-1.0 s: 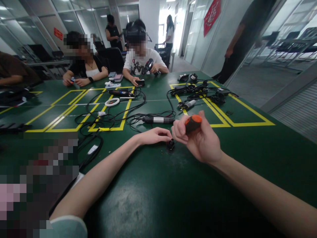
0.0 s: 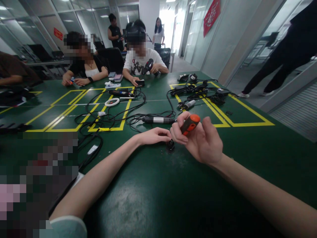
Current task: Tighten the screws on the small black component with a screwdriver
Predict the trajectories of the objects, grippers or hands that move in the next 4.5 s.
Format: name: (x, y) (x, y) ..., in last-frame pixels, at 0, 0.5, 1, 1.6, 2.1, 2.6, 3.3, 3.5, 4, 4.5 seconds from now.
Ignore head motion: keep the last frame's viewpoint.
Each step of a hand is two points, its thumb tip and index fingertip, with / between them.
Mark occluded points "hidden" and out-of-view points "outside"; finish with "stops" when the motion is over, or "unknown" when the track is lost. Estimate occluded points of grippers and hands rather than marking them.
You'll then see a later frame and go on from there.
right hand: (202, 113)/(183, 129) (199, 115)/(181, 127) (197, 115)/(183, 131) (201, 110)/(183, 137) (206, 112)/(182, 133) (203, 113)/(181, 132) (194, 116)/(180, 135) (200, 111)/(179, 137) (206, 108)/(183, 132) (201, 114)/(183, 128)

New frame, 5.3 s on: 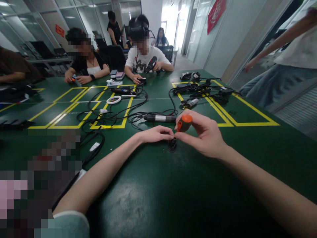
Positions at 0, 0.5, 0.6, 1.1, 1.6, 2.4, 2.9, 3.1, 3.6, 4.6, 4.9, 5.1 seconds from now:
orange and black screwdriver: (184, 124) (187, 120) (187, 120) (190, 123) (188, 124) (189, 122) (191, 121) (190, 123) stops
left hand: (174, 140)/(172, 142) (174, 140)/(174, 141) (174, 140)/(174, 142) (168, 150)/(173, 142) (172, 153)/(173, 143) (175, 152)/(176, 142) (167, 148)/(176, 143) (172, 152)/(176, 144) (174, 153)/(176, 145) stops
right hand: (172, 134)/(178, 133) (180, 132)/(176, 107) (180, 131)/(174, 108) (190, 124)/(176, 112) (189, 121)/(178, 115) (194, 114)/(181, 104) (197, 112)/(184, 103) (191, 116)/(180, 112) (190, 117)/(180, 113) (189, 118)/(181, 110) (187, 121)/(182, 115) (194, 115)/(182, 108)

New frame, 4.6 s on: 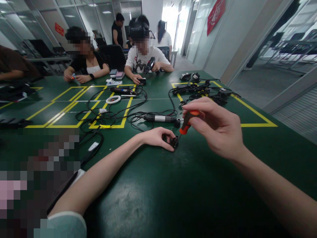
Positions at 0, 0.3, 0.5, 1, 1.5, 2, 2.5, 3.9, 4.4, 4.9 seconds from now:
right hand: (189, 118)/(181, 110) (187, 122)/(182, 115) (194, 116)/(182, 109) (195, 117)/(183, 111) (188, 120)/(182, 113) (187, 118)/(183, 113) (189, 117)/(182, 110) (188, 117)/(182, 108) (190, 116)/(183, 105) (188, 118)/(184, 102)

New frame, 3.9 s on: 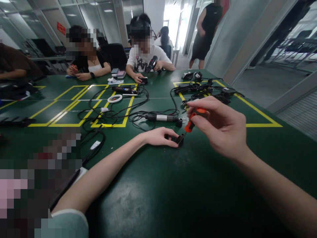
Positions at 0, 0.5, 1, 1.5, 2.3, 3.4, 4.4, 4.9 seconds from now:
small black component: (179, 140) (179, 140) (179, 140) (179, 140) (171, 142) stops
left hand: (179, 148)/(181, 143) (179, 148)/(181, 142) (179, 148)/(180, 143) (178, 149)/(183, 141) (171, 153)/(172, 142) stops
right hand: (191, 116)/(185, 106) (194, 115)/(186, 104) (191, 117)/(187, 101) (192, 115)/(185, 104) (188, 120)/(183, 109) (195, 118)/(184, 109) (186, 122)/(183, 107) (188, 120)/(183, 107)

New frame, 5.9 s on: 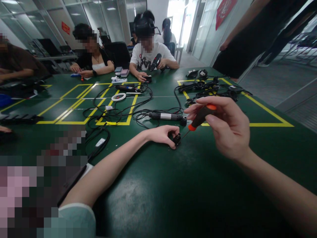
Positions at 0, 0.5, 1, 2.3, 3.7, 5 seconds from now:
right hand: (204, 114)/(195, 104) (192, 119)/(190, 102) (184, 125)/(186, 91) (180, 131)/(177, 122) (180, 134)/(179, 126) (179, 127)/(181, 126)

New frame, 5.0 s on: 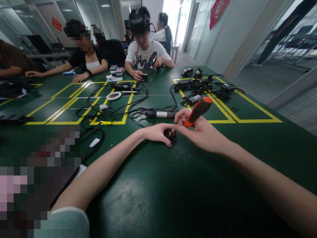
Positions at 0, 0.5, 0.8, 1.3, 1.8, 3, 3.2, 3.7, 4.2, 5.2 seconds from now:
orange and black screwdriver: (195, 114) (184, 119) (191, 133) (186, 142) (183, 141) (183, 140) (184, 141) (186, 142) (186, 142) (162, 172)
small black component: (172, 136) (172, 138) (172, 137) (177, 130) (159, 139) (165, 137) (164, 138) (162, 133) stops
left hand: (172, 148)/(174, 137) (171, 149)/(173, 138) (174, 149)/(177, 139) (177, 141)/(181, 131) (151, 141)/(158, 140) (163, 145)/(165, 138) (169, 142)/(161, 140) (167, 128)/(157, 137) (164, 126)/(157, 132) (165, 114)/(163, 122)
right hand: (174, 125)/(176, 124) (182, 129)/(177, 116) (190, 141)/(183, 123) (184, 144)/(184, 134) (186, 143)/(182, 136) (186, 142)/(183, 138) (187, 144)/(182, 138) (185, 146)/(179, 143) (184, 146)/(183, 139) (167, 163)/(163, 165)

